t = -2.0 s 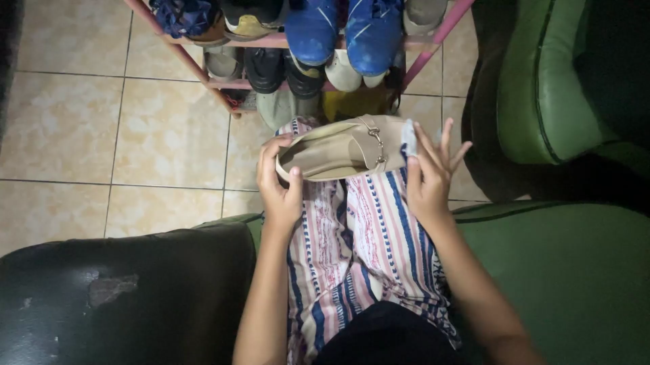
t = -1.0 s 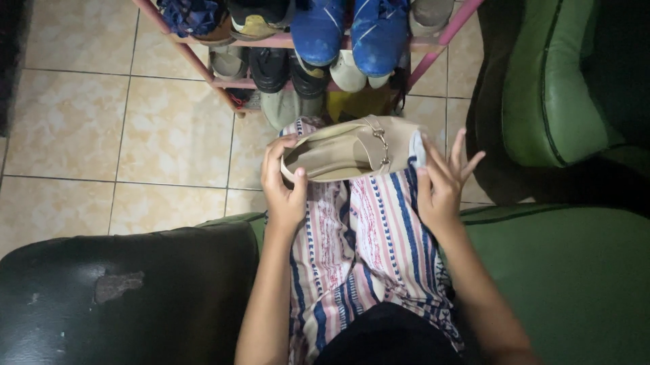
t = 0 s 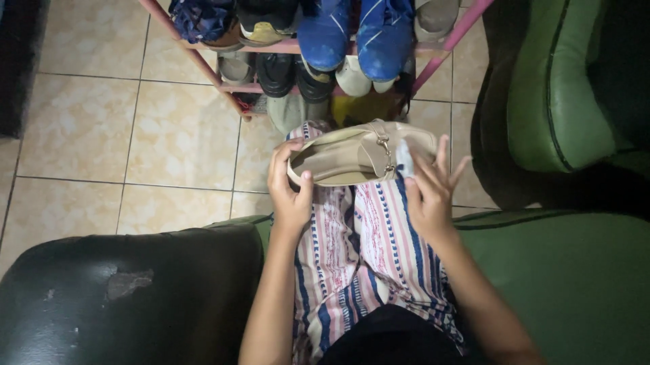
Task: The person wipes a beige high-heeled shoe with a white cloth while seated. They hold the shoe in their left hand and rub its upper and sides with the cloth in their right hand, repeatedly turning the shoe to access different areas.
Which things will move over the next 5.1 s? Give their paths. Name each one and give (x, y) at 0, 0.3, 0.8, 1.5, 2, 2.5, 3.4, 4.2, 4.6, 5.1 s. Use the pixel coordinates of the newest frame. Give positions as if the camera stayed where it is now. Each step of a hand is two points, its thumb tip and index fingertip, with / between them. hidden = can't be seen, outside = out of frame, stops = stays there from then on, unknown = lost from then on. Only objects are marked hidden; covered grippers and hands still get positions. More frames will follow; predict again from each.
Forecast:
small white cloth: (404, 158) (404, 143) (412, 142) (395, 148) (406, 139) (414, 141) (411, 157) (408, 141) (418, 149) (411, 155)
right hand: (408, 174)/(402, 154) (408, 158)/(403, 138) (416, 155)/(410, 137) (398, 163)/(391, 139) (410, 153)/(404, 132) (419, 156)/(416, 133) (414, 173)/(406, 160) (414, 155)/(408, 134) (420, 164)/(419, 143) (412, 171)/(408, 153)

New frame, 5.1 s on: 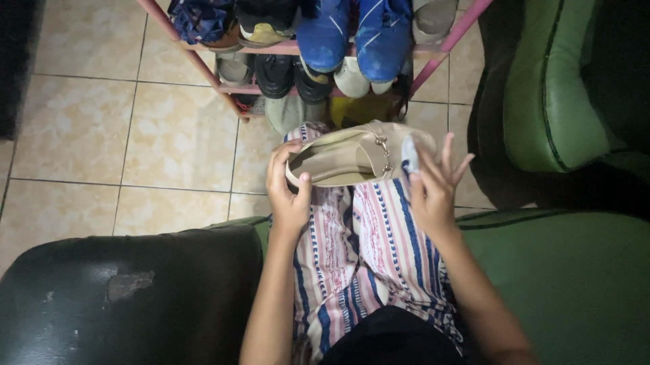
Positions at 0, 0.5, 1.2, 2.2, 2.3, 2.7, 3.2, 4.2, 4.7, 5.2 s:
beige heeled shoe with metal buckle: (361, 154) (361, 154) (363, 156) (358, 155) (358, 154) (368, 148) (369, 147) (364, 148) (362, 141) (360, 135)
small white cloth: (409, 155) (399, 158) (406, 129) (402, 132) (397, 148) (414, 137) (407, 141) (403, 145) (400, 139) (390, 134)
left hand: (305, 170)/(301, 148) (305, 169)/(300, 147) (308, 174)/(305, 151) (305, 168)/(300, 146) (306, 165)/(299, 143) (313, 146)/(305, 129) (315, 133)/(309, 126) (310, 131)/(302, 128) (304, 117)/(299, 121) (302, 110)/(298, 122)
right hand: (411, 171)/(406, 153) (405, 173)/(397, 151) (411, 138)/(403, 125) (409, 146)/(400, 126) (405, 165)/(394, 144) (417, 152)/(414, 131) (411, 157)/(406, 132) (405, 165)/(401, 137) (401, 160)/(399, 133) (392, 154)/(390, 128)

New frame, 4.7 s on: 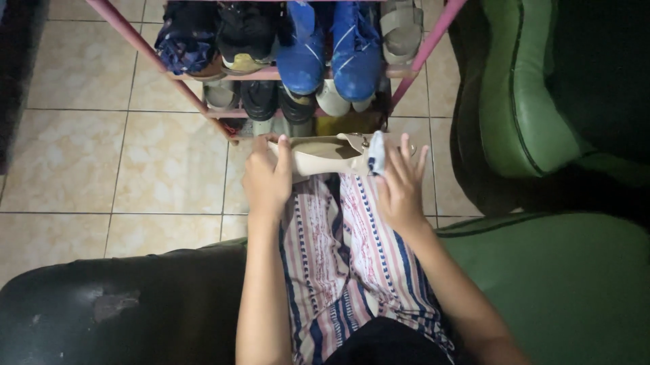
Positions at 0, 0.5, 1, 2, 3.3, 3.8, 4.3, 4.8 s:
beige heeled shoe with metal buckle: (340, 157) (338, 151) (335, 151) (334, 144) (346, 155) stops
small white cloth: (376, 153) (366, 149) (340, 163) (303, 156) (373, 151) (370, 148) (364, 147) (382, 136)
left hand: (283, 137)/(280, 142) (281, 132)/(279, 142) (277, 131)/(276, 141) (293, 164)/(293, 156) (301, 163)/(299, 156) stops
right hand: (379, 173)/(374, 148) (370, 168)/(366, 143) (353, 176)/(338, 157) (328, 179)/(302, 149) (375, 163)/(374, 143) (375, 158)/(371, 139) (371, 158)/(363, 140) (387, 146)/(379, 133)

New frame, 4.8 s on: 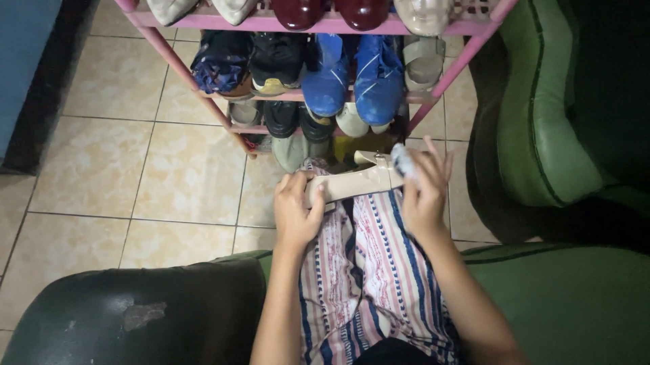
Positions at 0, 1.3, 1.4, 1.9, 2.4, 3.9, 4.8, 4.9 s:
small white cloth: (402, 161) (382, 172) (396, 166) (342, 189) (426, 155) (387, 163) (414, 163) (400, 157)
left hand: (322, 187)/(317, 181) (321, 187)/(318, 178) (322, 185)/(319, 179) (318, 181)/(320, 175) (322, 184)/(319, 176) (330, 190)/(333, 159) (330, 192)/(339, 165) (331, 189)/(338, 163)
right hand: (407, 171)/(399, 158) (383, 185)/(382, 165) (398, 176)/(396, 159) (360, 199)/(342, 185) (427, 165)/(425, 147) (388, 182)/(388, 154) (403, 180)/(416, 150) (396, 170)/(400, 146)

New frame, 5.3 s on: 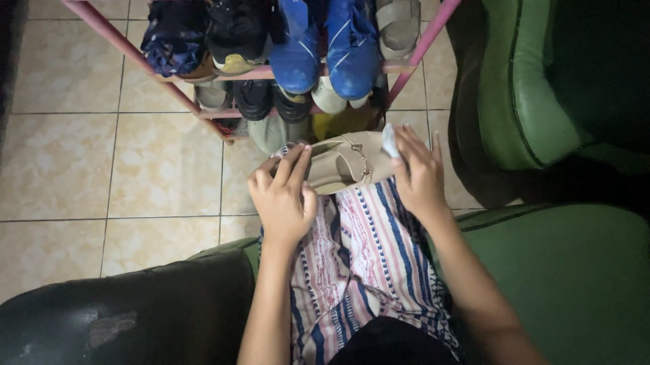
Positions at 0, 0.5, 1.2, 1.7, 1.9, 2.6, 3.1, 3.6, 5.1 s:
small white cloth: (390, 141) (306, 140) (376, 128) (380, 132) (394, 148) (379, 163) (376, 159) (373, 144) (367, 141)
right hand: (392, 158)/(390, 134) (309, 146)/(316, 142) (376, 137)/(376, 129) (377, 145)/(376, 119) (384, 175)/(395, 138) (379, 190)/(376, 154) (376, 188)/(375, 146) (370, 168)/(374, 133) (358, 165)/(375, 128)

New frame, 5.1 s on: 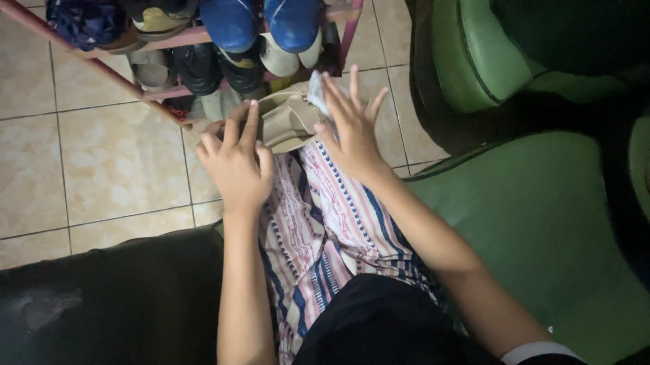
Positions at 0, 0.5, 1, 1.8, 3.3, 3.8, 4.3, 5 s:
small white cloth: (317, 92) (334, 86) (341, 84) (325, 105) (320, 101) (322, 94) (326, 92) (330, 107)
right hand: (312, 119)/(323, 76) (332, 112)/(336, 72) (338, 110)/(345, 71) (321, 138)/(325, 96) (318, 130)/(321, 90) (322, 121)/(325, 81) (327, 117)/(328, 79) (331, 134)/(329, 97)

